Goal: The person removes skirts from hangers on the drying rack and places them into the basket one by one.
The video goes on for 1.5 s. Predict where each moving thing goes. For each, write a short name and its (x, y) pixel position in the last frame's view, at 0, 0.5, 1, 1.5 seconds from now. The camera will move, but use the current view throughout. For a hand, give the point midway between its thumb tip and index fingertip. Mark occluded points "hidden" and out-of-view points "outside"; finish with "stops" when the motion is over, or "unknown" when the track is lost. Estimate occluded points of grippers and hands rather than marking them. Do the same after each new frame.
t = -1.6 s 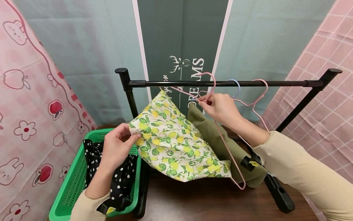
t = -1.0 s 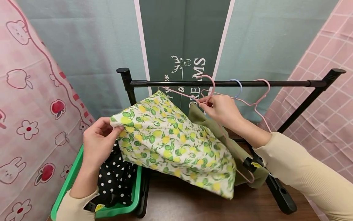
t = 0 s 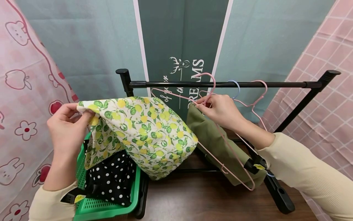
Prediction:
lemon print skirt: (145, 134) (128, 136) (98, 155) (84, 156)
left hand: (91, 108) (68, 108) (45, 123) (20, 129)

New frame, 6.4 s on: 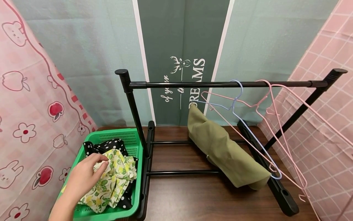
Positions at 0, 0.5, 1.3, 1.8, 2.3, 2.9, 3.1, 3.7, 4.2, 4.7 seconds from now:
lemon print skirt: (112, 181) (95, 179) stops
pink hanger: hidden hidden (302, 131) (287, 117) (276, 114) (270, 115) stops
left hand: (109, 164) (116, 160) (122, 157) (125, 157) (128, 156) (135, 152) (138, 151) (144, 150) stops

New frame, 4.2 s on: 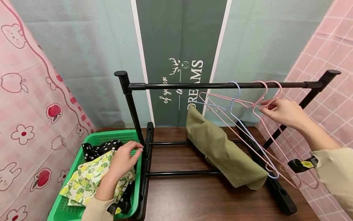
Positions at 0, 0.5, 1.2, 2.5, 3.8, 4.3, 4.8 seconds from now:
olive green skirt: (221, 150) (221, 150) (221, 150) (221, 150) (210, 143) (205, 139) (199, 137)
blue hanger: (231, 114) (231, 114) (231, 114) (230, 114) (221, 107) (218, 105) (211, 103)
left hand: (145, 150) (144, 149) (151, 149) (164, 149) (173, 146) (183, 145) (186, 144)
right hand: (268, 108) (279, 109) (251, 111) (230, 111) (221, 104) (221, 102) (210, 99)

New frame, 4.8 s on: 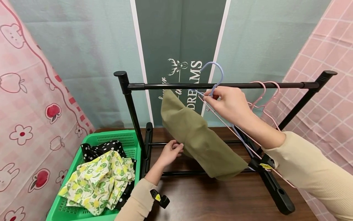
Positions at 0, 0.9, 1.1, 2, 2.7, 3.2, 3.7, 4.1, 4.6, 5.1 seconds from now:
olive green skirt: (199, 137) (194, 138) (193, 137) (187, 137) (184, 137) (180, 136) (178, 133) (175, 131) (171, 130) (167, 129)
left hand: (185, 144) (182, 143) (181, 142) (169, 138) (166, 134) (159, 132) (150, 131) (140, 128) (126, 124) (116, 118)
right hand: (209, 99) (207, 99) (209, 99) (209, 100) (210, 100) (211, 103) (213, 102) (212, 101) (215, 104) (215, 104)

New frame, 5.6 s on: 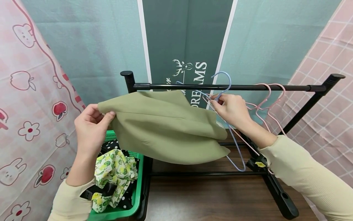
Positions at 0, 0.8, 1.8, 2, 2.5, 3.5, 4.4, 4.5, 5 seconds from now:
olive green skirt: (167, 128) (162, 127) (119, 137) (110, 139) (99, 137) (98, 143) (112, 154) (114, 154) (116, 152)
blue hanger: (215, 109) (216, 109) (221, 109) (223, 109) (227, 110) (227, 113) stops
left hand: (113, 111) (103, 103) unknown
right hand: (221, 105) (222, 106) (228, 105) (229, 104) (229, 104) (230, 107) stops

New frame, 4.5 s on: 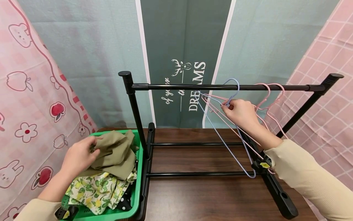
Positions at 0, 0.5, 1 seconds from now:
left hand: (98, 151) (116, 163) (123, 166)

